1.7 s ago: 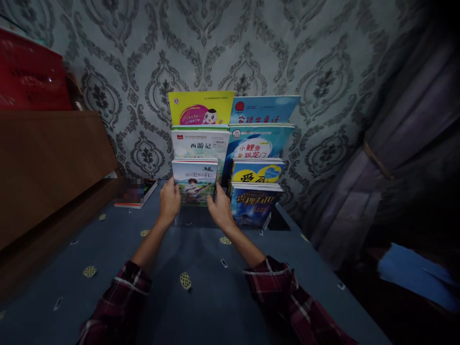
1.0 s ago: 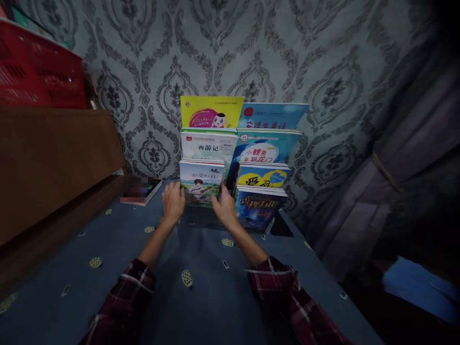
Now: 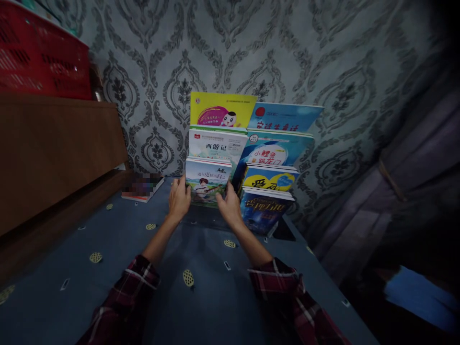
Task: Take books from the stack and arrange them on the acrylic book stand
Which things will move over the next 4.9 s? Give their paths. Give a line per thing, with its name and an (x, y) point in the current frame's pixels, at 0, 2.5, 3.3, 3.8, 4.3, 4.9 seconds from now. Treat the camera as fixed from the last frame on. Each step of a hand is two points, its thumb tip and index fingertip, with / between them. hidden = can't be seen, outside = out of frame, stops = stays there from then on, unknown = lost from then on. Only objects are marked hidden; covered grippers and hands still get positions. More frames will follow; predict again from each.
left hand: (188, 187)/(188, 174) (184, 187)/(188, 185) (184, 189)/(188, 185) (188, 188)/(188, 167) (187, 187)/(189, 168) (190, 184)/(189, 164)
right hand: (218, 194)/(222, 177) (218, 192)/(220, 175) (217, 193)/(224, 173) (218, 189)/(227, 168) stops

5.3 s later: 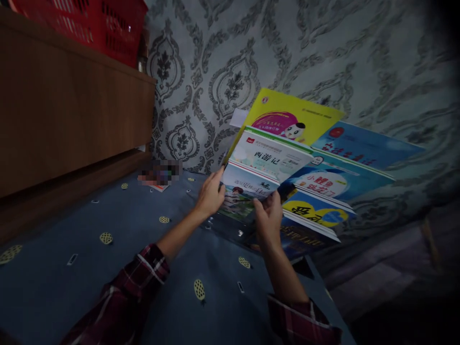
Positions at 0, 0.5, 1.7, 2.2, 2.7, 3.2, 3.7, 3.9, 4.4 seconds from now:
black and orange animal book with lion cover: (158, 174) (158, 174) (159, 175) (155, 177) (149, 192) (146, 203) (147, 221) (157, 242) (177, 294)
left hand: (222, 185)/(226, 164) (223, 187)/(228, 166) (170, 188)/(166, 177) (159, 187)/(160, 184) (144, 204)/(149, 203) (151, 198)/(148, 191) (151, 215)/(150, 204) (158, 233)/(161, 218) (183, 277)/(190, 254)
right hand: (253, 198)/(266, 181) (252, 199)/(270, 180) (205, 259)/(200, 239) (204, 259)/(198, 242) (202, 260)/(194, 247) (201, 259)/(193, 249) (200, 259)/(193, 249) (205, 256)/(195, 248) (186, 275)/(184, 249)

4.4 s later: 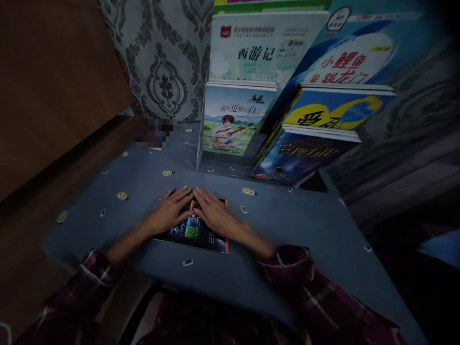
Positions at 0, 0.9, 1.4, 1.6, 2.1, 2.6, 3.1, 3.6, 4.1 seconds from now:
black and orange animal book with lion cover: (191, 223) (193, 221) (196, 218) (208, 219) stops
left hand: (192, 212)/(196, 195) (197, 231)/(197, 209) (194, 243)/(203, 222) (185, 231)/(197, 221) (191, 221)/(197, 211) (193, 222)/(197, 214) (193, 222)/(198, 211) (191, 196)/(199, 188) (174, 229)/(191, 222)
right hand: (194, 209)/(188, 192) (210, 215)/(205, 198) (221, 219)/(216, 208) (234, 240)/(227, 229) (191, 220)/(184, 204) (180, 206)/(181, 189) (209, 205)/(210, 187) (213, 208)/(212, 189) (214, 208)/(212, 189)

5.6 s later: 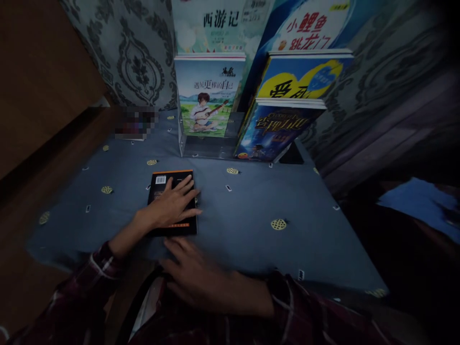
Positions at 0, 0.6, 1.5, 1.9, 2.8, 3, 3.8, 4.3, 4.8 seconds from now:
black and orange animal book with lion cover: (172, 202) (170, 199) (171, 206) (192, 185) (200, 189) (198, 189) (202, 188) stops
left hand: (202, 213)/(200, 192) (196, 231)/(198, 200) (146, 233)/(163, 214) (167, 158)/(167, 163) (176, 182)/(180, 173) (177, 182)/(180, 174) (223, 209)/(234, 202) (191, 184)/(193, 170) (184, 213)/(190, 192)
right hand: (169, 286)/(164, 268) (191, 186)/(184, 180) (207, 222)/(201, 192) (222, 169)/(223, 156) (174, 195)/(178, 172) (195, 189)/(197, 170) (229, 171)/(218, 164) (221, 182)/(215, 170) (220, 184)/(215, 172)

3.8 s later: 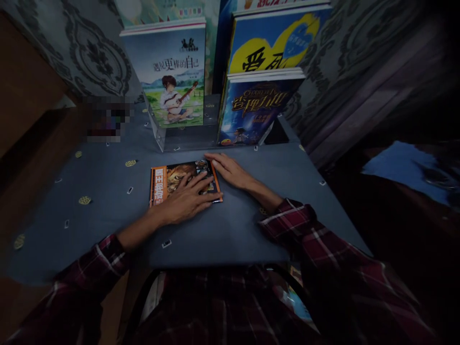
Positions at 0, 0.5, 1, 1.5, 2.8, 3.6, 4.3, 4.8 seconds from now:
black and orange animal book with lion cover: (185, 184) (185, 184) (186, 185) (176, 188) (166, 187) (167, 192) (164, 186) (164, 186)
left hand: (209, 202)/(220, 193) (173, 181)/(175, 166) (170, 213)/(174, 189) (155, 176)/(164, 170) (189, 188)/(183, 188) (145, 207)/(157, 190) (159, 215)/(171, 194) (165, 213)/(174, 206)
right hand: (211, 161)/(200, 155) (205, 174)/(198, 162) (204, 176)/(197, 164) (200, 212)/(194, 207) (202, 159)/(194, 158) (196, 172)/(191, 171) (195, 169)/(187, 160) (181, 199)/(173, 196)

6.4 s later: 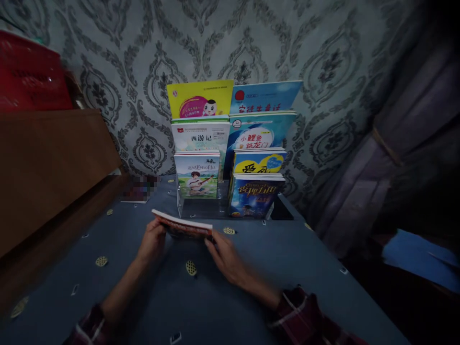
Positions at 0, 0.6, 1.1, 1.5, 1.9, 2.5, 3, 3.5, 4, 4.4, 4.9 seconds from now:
black and orange animal book with lion cover: (183, 229) (183, 239) (186, 240) (190, 225) (199, 190) (200, 184) (200, 183) (198, 195) stops
left hand: (166, 228)/(168, 223) (175, 231)/(177, 236) (177, 231)/(178, 230) (177, 212)/(178, 210) (181, 191)/(182, 186) (180, 191)/(183, 186) (179, 192)/(183, 186) (179, 192)/(180, 191) (179, 188)/(179, 191) (180, 188)/(180, 188) (183, 186)/(179, 185)
right hand: (206, 240)/(203, 244) (207, 247)/(199, 240) (214, 244)/(204, 230) (217, 222)/(207, 210) (218, 196)/(212, 193) (218, 189)/(214, 189) (219, 189)/(214, 186) (216, 196)/(215, 187) (215, 196)/(216, 193) (215, 197)/(215, 197) (210, 199)/(209, 199)

